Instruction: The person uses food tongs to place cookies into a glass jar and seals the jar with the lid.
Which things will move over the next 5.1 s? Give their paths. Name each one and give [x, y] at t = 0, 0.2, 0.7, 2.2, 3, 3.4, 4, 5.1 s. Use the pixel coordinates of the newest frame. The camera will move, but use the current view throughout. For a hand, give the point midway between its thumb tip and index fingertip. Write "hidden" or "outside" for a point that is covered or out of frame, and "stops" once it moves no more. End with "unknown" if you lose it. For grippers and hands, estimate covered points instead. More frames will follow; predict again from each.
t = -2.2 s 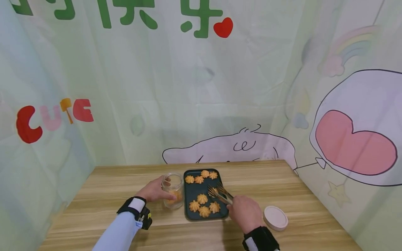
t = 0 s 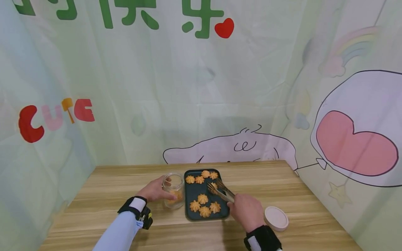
metal food tongs: [224, 192] [222, 188] [218, 178] [202, 177] [213, 184] [216, 196] stops
flower-shaped cookie: [214, 186] [212, 181] [204, 169] hidden hidden hidden hidden hidden
right hand: [237, 206] [237, 202] [230, 193] [215, 187] [226, 199] [230, 207] stops

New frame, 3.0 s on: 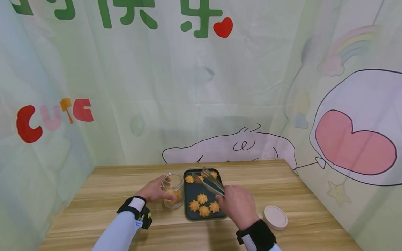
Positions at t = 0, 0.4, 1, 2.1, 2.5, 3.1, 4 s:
metal food tongs: [212, 184] [215, 195] [218, 197] [217, 197] [217, 197] [217, 195] [215, 185]
flower-shaped cookie: [202, 199] [202, 199] [206, 195] [207, 193] [206, 193] [206, 190] [203, 178]
right hand: [226, 198] [229, 206] [232, 208] [230, 209] [230, 209] [230, 207] [229, 200]

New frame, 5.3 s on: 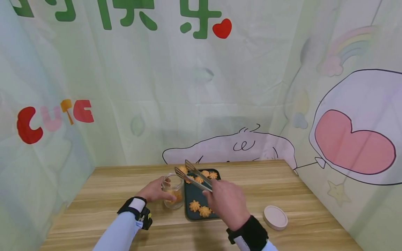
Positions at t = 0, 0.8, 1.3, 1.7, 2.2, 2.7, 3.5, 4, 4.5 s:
metal food tongs: [197, 178] [196, 179] [205, 180] [208, 184] [211, 194] [209, 209] [212, 201] stops
flower-shaped cookie: [195, 206] [195, 206] [195, 206] [195, 206] [195, 206] [195, 206] [200, 196] stops
right hand: [212, 191] [211, 191] [219, 192] [222, 200] [225, 209] [225, 219] [226, 214] [224, 212] [224, 210]

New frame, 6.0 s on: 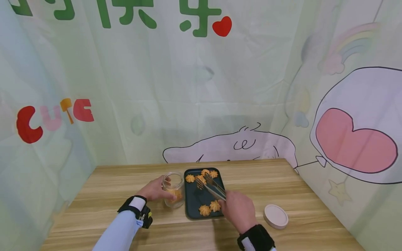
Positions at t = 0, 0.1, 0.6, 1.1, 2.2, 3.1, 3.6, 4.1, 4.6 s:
metal food tongs: [214, 188] [214, 186] [212, 181] [205, 175] [195, 180] [210, 179] [218, 187] [219, 205] [217, 208]
flower-shaped cookie: [202, 181] [202, 179] [200, 174] [192, 167] hidden hidden hidden hidden hidden
right hand: [227, 202] [227, 202] [226, 196] [220, 188] [210, 190] [223, 192] [233, 202] [235, 216] [236, 218]

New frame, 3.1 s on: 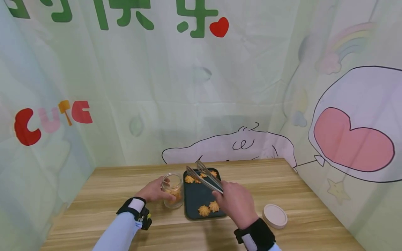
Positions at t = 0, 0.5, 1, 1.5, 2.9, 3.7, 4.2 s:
metal food tongs: [209, 179] [217, 187] [218, 205] [216, 209] [214, 197] [215, 192] [215, 186]
flower-shaped cookie: [203, 211] [203, 211] [203, 211] [204, 208] [201, 192] [202, 186] [202, 179]
right hand: [222, 192] [231, 203] [234, 216] [234, 218] [228, 211] [229, 206] [229, 202]

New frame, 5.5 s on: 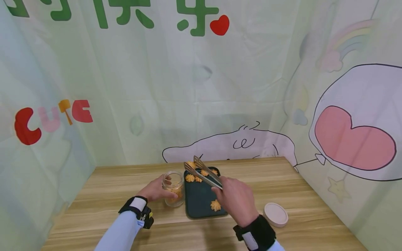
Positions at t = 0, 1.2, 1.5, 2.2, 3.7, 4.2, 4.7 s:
metal food tongs: [207, 174] [191, 178] [196, 176] [206, 176] [225, 204] [221, 200] [224, 203]
right hand: [221, 187] [206, 188] [210, 186] [220, 187] [242, 215] [238, 212] [241, 216]

